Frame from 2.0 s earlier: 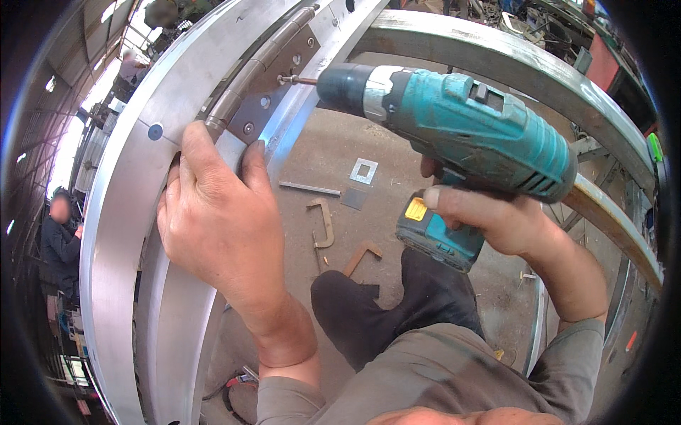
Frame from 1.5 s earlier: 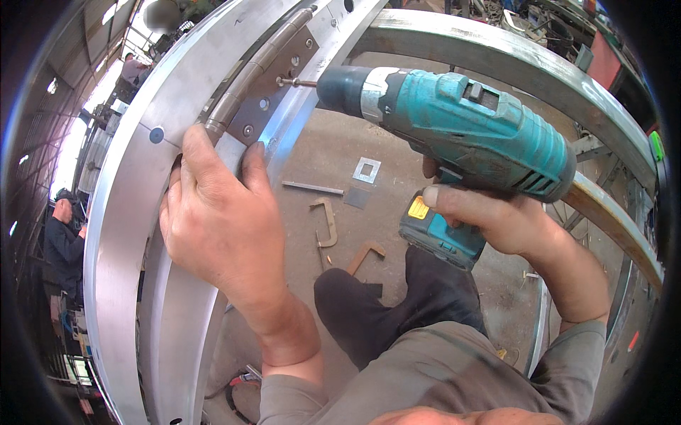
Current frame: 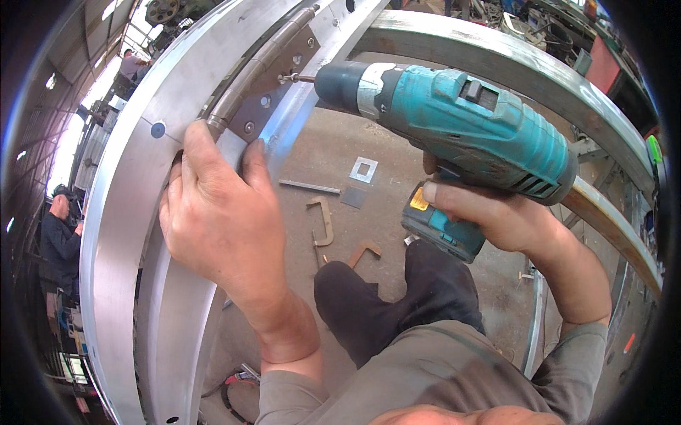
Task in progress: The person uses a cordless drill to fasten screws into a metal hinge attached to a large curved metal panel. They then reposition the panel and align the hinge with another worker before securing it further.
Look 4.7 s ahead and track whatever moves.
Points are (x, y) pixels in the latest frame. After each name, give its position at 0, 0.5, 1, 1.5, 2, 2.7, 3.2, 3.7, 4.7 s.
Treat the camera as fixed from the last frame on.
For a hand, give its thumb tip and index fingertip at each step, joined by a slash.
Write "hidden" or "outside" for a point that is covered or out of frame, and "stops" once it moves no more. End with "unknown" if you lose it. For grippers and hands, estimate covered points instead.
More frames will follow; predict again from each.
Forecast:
right hand: (428, 196)/(431, 172) (430, 200)/(428, 170) (430, 201)/(428, 171) (431, 198)/(428, 170) (430, 199)/(427, 170) (430, 204)/(425, 170) (432, 204)/(426, 172) (432, 203)/(427, 171) (434, 211)/(421, 174)

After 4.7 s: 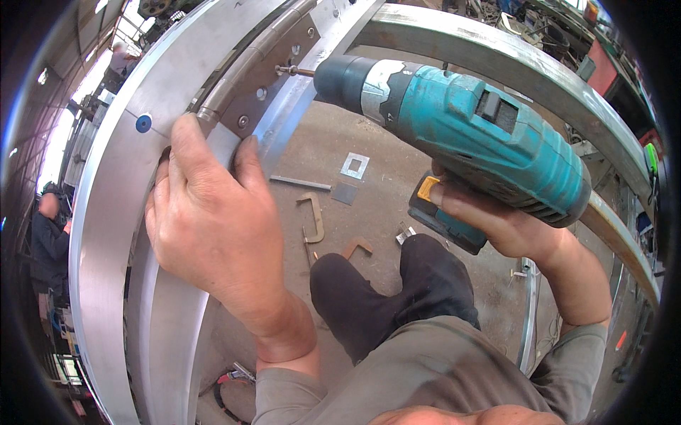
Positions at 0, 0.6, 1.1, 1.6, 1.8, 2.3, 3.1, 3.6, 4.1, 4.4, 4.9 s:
right hand: (440, 213)/(429, 175) (443, 218)/(428, 192) (444, 218)/(426, 196) (444, 220)/(422, 192) (444, 218)/(427, 192) (445, 213)/(428, 178) (442, 211)/(428, 185) (457, 218)/(425, 186) (453, 221)/(426, 188) (453, 224)/(428, 185) (457, 217)/(429, 179)

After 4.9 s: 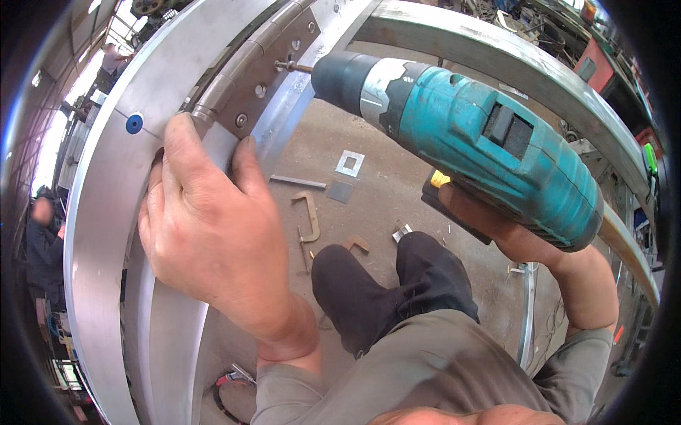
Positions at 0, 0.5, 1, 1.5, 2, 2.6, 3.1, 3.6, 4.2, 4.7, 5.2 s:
teal cordless drill: (471, 143) (471, 143) (470, 143) (468, 145) (468, 145) (467, 143) (464, 148) (462, 150) (470, 169) (470, 181) (472, 173)
bronze metal hinge: (253, 64) (252, 65) (251, 65) (249, 70) (250, 71) (250, 69) (247, 72) (249, 71) (270, 61) (274, 54) (274, 54)
small metal screw: (286, 65) (285, 65) (283, 66) (282, 65) (282, 66) (286, 65) (283, 66) (283, 66) (307, 99) (308, 103) (294, 89)
left hand: (239, 142)/(179, 114) (239, 142)/(177, 116) (239, 141)/(177, 115) (236, 142)/(175, 117) (239, 142)/(178, 117) (240, 141)/(177, 112) (237, 143)/(174, 117) (238, 141)/(174, 117) (260, 155)/(196, 111) (264, 198)/(199, 131) (216, 60)/(200, 15)
right hand: (464, 219)/(437, 180) (461, 218)/(436, 184) (463, 218)/(434, 194) (464, 211)/(434, 183) (462, 211)/(433, 182) (463, 219)/(431, 181) (464, 221)/(436, 191) (459, 232)/(437, 188) (459, 234)/(445, 184) (445, 224)/(433, 207) (467, 208)/(431, 214)

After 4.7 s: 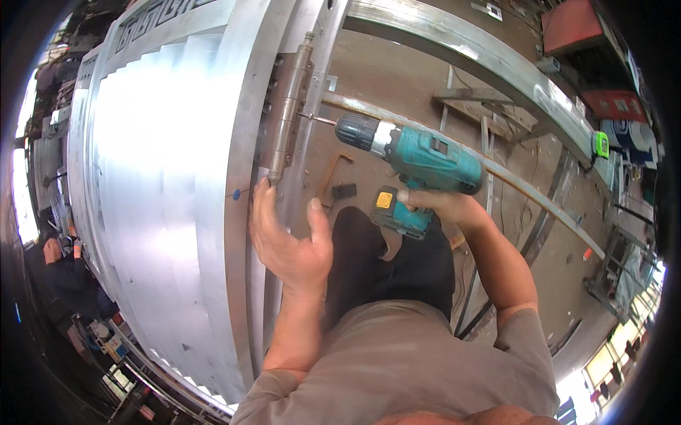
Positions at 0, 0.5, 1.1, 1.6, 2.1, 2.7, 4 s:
teal cordless drill: (417, 165) (415, 169) (413, 184) (415, 182) (414, 186) (412, 201) (412, 193)
small metal screw: (306, 116) (301, 123) (292, 141) (292, 140) (291, 141) (283, 153) (286, 147)
left hand: (309, 203)/(266, 185) (260, 146)/(202, 82) (248, 151)/(185, 100) (247, 151)/(185, 99) (251, 151)/(187, 95) (249, 156)/(186, 95) (252, 159)/(186, 92)
right hand: (399, 195)/(395, 176) (405, 202)/(391, 193) (409, 216)/(397, 207) (413, 211)/(405, 203) (414, 217)/(404, 200) (419, 235)/(403, 218) (417, 220)/(404, 197)

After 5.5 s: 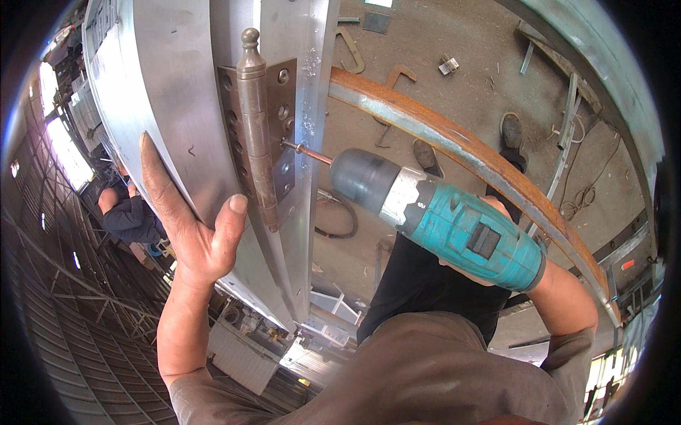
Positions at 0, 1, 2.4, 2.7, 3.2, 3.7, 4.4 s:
teal cordless drill: (445, 223) (444, 224) (433, 224) (430, 224) (424, 227) (422, 228) (420, 215)
right hand: (439, 257)/(436, 221) (441, 256)/(433, 223) (429, 230)/(418, 214) (429, 227)/(416, 212) (427, 221)/(413, 210) (425, 223)/(409, 211) (431, 210)/(411, 182)

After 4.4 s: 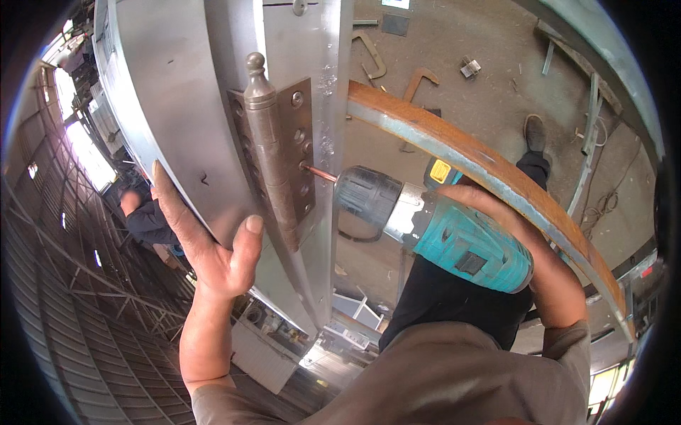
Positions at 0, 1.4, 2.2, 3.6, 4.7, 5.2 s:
bronze metal hinge: (273, 152) (273, 152) (273, 152) (273, 152) (275, 159) (303, 133)
left hand: (254, 219)/(154, 167) (281, 201)/(211, 175) (298, 222)/(232, 214) (294, 229)/(234, 217) (293, 239)/(254, 233) (292, 236)/(250, 232)

